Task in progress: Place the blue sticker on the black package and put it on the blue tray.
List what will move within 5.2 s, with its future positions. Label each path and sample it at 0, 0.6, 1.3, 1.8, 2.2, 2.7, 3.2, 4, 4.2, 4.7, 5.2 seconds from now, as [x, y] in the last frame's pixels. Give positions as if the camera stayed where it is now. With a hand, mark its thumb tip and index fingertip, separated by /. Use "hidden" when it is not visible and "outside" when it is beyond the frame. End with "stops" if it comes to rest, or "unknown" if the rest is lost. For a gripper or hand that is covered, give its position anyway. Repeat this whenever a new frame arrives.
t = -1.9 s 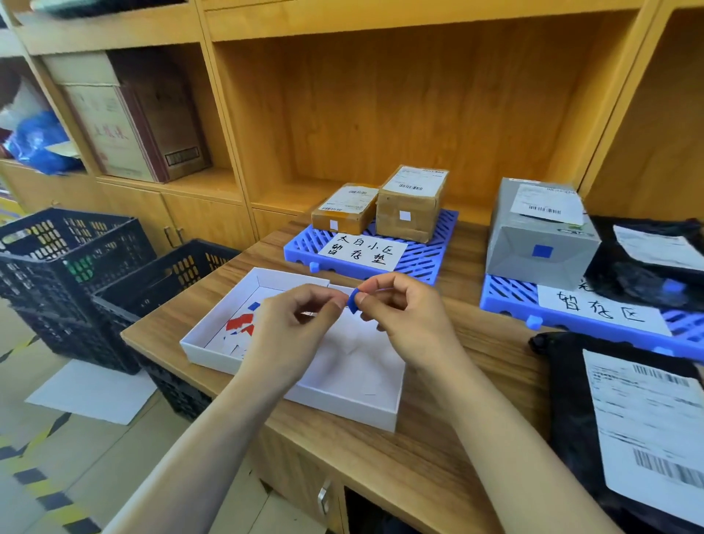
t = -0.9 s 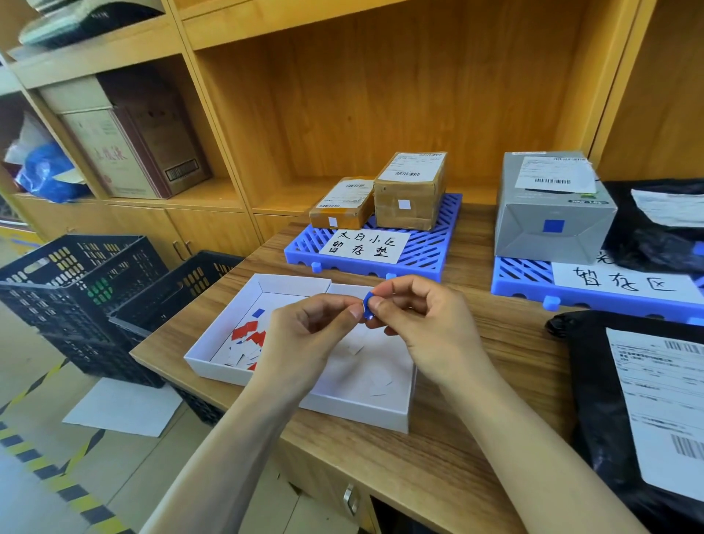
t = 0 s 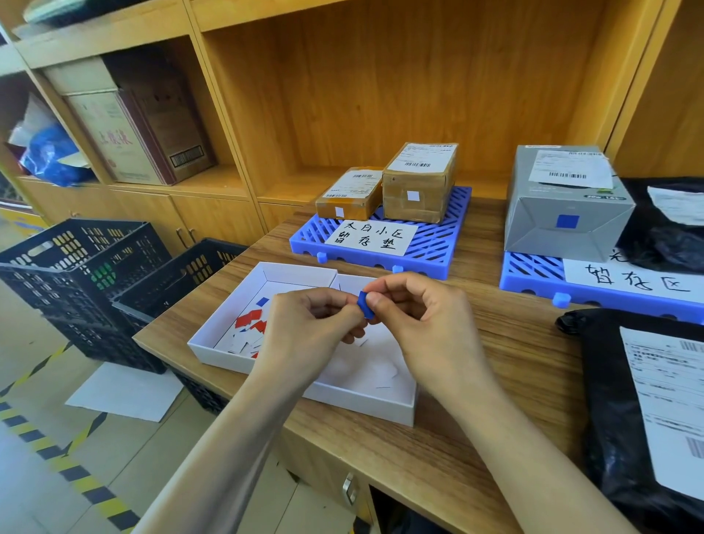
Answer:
blue square sticker: [364, 305] [365, 289] [371, 297] [371, 295] [371, 293] [377, 298] [501, 337] outside outside outside outside
left hand: [358, 311]/[369, 311] [352, 298]/[360, 297] [360, 309]/[370, 309] [360, 319]/[365, 318] [359, 300]/[371, 301] [361, 309]/[380, 301] [479, 336]/[480, 325] outside outside outside outside
right hand: [372, 298]/[368, 291] [367, 305]/[370, 302] [373, 306]/[374, 313] [391, 295]/[396, 297] [373, 305]/[374, 311] [393, 293]/[392, 295] [519, 327]/[521, 334] outside outside outside outside

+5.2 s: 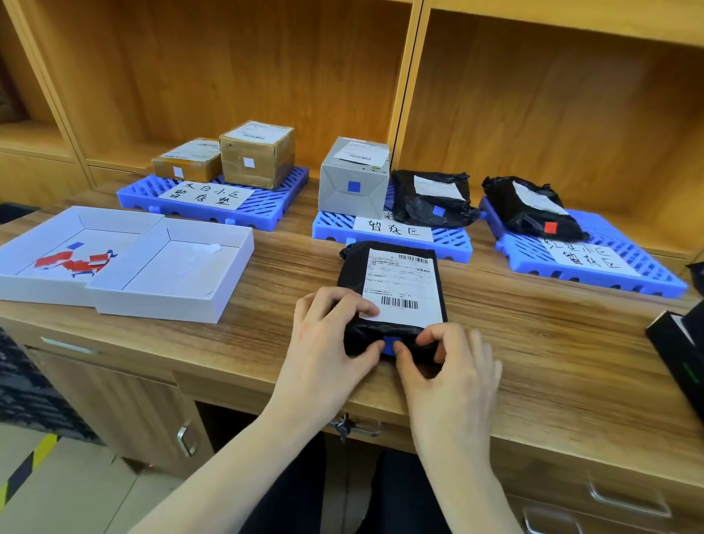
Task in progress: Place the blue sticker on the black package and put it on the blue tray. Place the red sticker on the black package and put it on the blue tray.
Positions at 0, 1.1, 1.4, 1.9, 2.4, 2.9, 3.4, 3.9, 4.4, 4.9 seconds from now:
blue square sticker: [389, 346] [392, 340] [394, 344] [458, 288] [475, 167] [447, 180] [444, 190] stops
flat black plastic package with white label: [394, 298] [394, 298] [390, 300] [443, 249] [467, 150] [443, 171] [442, 176] stops
left hand: [377, 347]/[376, 311] [366, 312]/[353, 278] [359, 310]/[359, 281] [412, 250]/[418, 221] [442, 137]/[457, 119] [422, 156]/[417, 147] [424, 155]/[419, 143] [486, 161]/[490, 161] [693, 215]/[702, 216] outside
right hand: [396, 349]/[419, 344] [431, 324]/[448, 287] [435, 319]/[432, 293] [499, 259]/[498, 231] [510, 152]/[502, 140] [474, 169]/[472, 163] [475, 169]/[479, 161] [528, 156]/[526, 148] outside outside

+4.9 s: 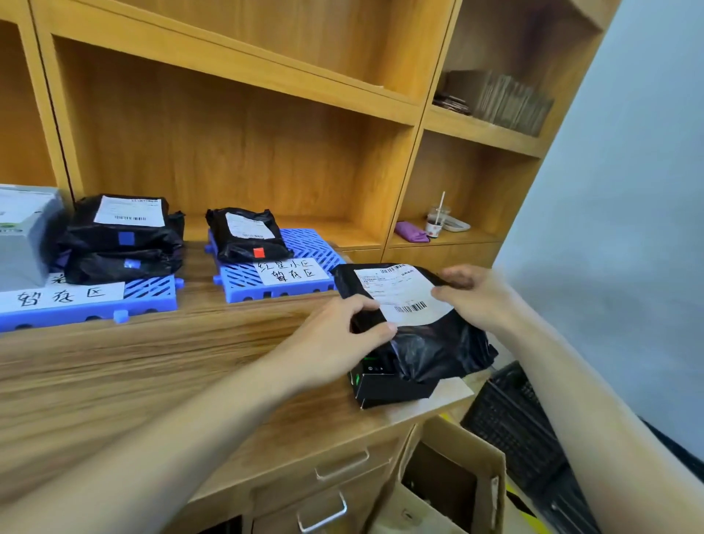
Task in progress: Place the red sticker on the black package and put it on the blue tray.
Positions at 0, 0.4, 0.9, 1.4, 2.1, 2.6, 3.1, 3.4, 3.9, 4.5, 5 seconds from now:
puffy black plastic package with white label: [409, 314] [408, 319] [366, 302] [190, 323] [5, 404] outside [0, 388] stops
left hand: [392, 325]/[382, 299] [375, 338]/[374, 298] [311, 313]/[327, 281] [132, 376]/[108, 308] outside outside outside outside outside unknown
right hand: [430, 291]/[436, 276] [432, 308]/[429, 313] [389, 280]/[384, 289] [199, 304]/[196, 312] outside/[35, 347] [18, 451]/[8, 370] outside/[3, 342] outside outside unknown

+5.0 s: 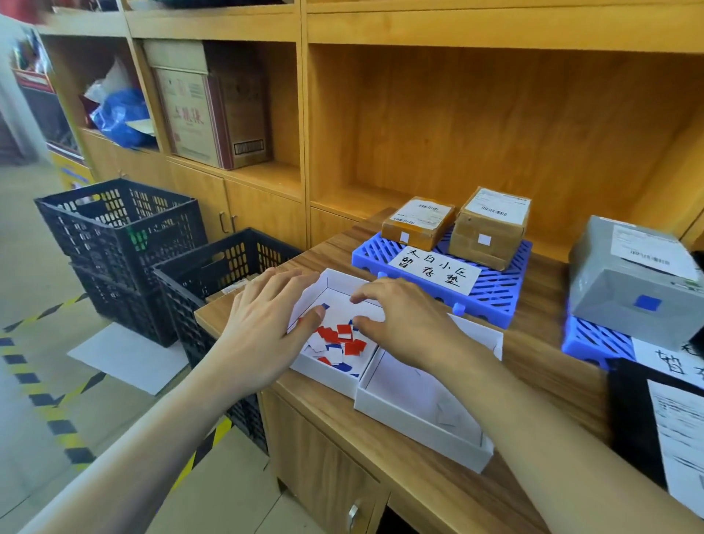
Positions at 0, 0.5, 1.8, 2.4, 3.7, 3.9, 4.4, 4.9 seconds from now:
red square sticker: hidden hidden [418, 313] [437, 321] [447, 330] [442, 325] [448, 332] hidden
left hand: [323, 301]/[319, 273] [317, 309]/[319, 285] [403, 307]/[420, 312] [426, 317]/[436, 321] [429, 330]/[446, 339] [429, 327]/[440, 333] [432, 336]/[447, 341] [435, 349]/[445, 350]
right hand: [353, 319]/[351, 293] [342, 354]/[354, 326] [423, 315]/[429, 308] [442, 321]/[444, 316] [454, 324]/[457, 321] [448, 331]/[450, 330] [442, 340]/[451, 348] [473, 333]/[476, 336]

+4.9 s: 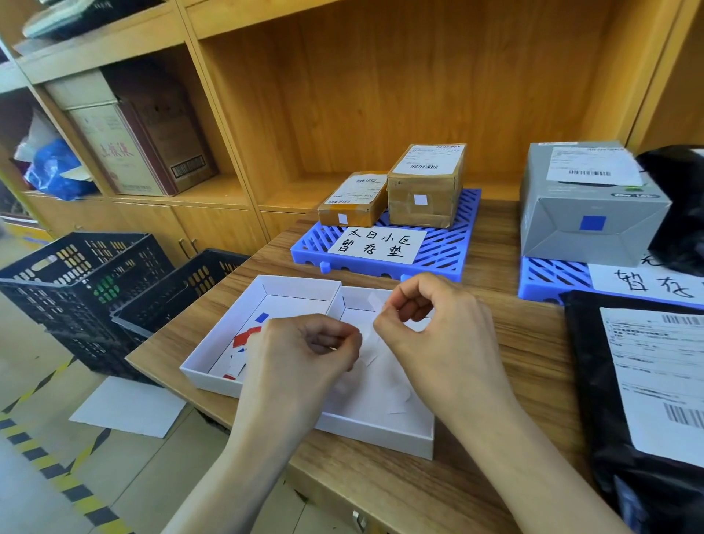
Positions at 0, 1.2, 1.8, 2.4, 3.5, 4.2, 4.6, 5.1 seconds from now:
puffy black plastic package with white label: [649, 402] [649, 402] [649, 402] [649, 402] [649, 402] [649, 402] [649, 402] [678, 430]
red square sticker: hidden [356, 325] [443, 349] outside outside outside outside outside
left hand: [358, 337]/[364, 337] [342, 322]/[358, 321] [426, 344]/[432, 344] outside outside outside/[695, 449] [672, 461]/[629, 390] [649, 448]/[679, 430]
right hand: [381, 311]/[390, 313] [367, 316]/[370, 316] [455, 335]/[458, 344] outside outside outside outside outside

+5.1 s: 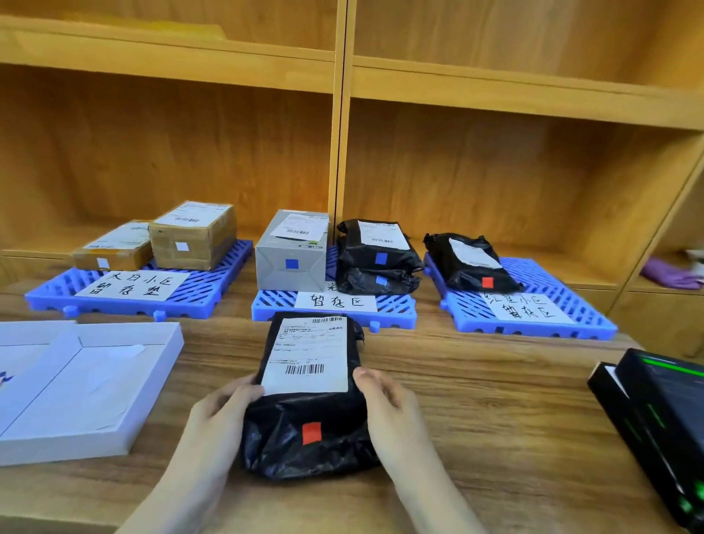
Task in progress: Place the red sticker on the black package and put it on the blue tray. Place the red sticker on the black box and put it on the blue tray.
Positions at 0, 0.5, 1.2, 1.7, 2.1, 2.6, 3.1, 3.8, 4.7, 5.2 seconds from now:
puffy black plastic package with white label: [310, 385] [399, 344] [591, 277] [586, 243] [552, 258] [543, 266] stops
red square sticker: [311, 433] [408, 392] [601, 307] [598, 264] [559, 273] [547, 283] [554, 279] stops
black box with green stripes: [673, 407] [673, 407] [673, 407] [673, 407] [673, 407] [673, 407] [673, 407] [673, 407] [630, 408] [456, 383]
left hand: [263, 392]/[277, 377] [345, 341]/[367, 328] [548, 264]/[563, 277] [553, 223]/[556, 241] [526, 231]/[517, 248] [524, 231]/[515, 248] [549, 236]/[535, 246] [618, 289]/[582, 297] [679, 402]/[643, 391] [449, 376]/[455, 374]
right hand: [358, 370]/[345, 378] [456, 328]/[446, 333] [641, 253]/[621, 271] [627, 221]/[609, 236] [586, 237]/[574, 251] [581, 244]/[567, 261] [608, 247]/[601, 258] outside/[699, 284] outside [495, 364]/[505, 396]

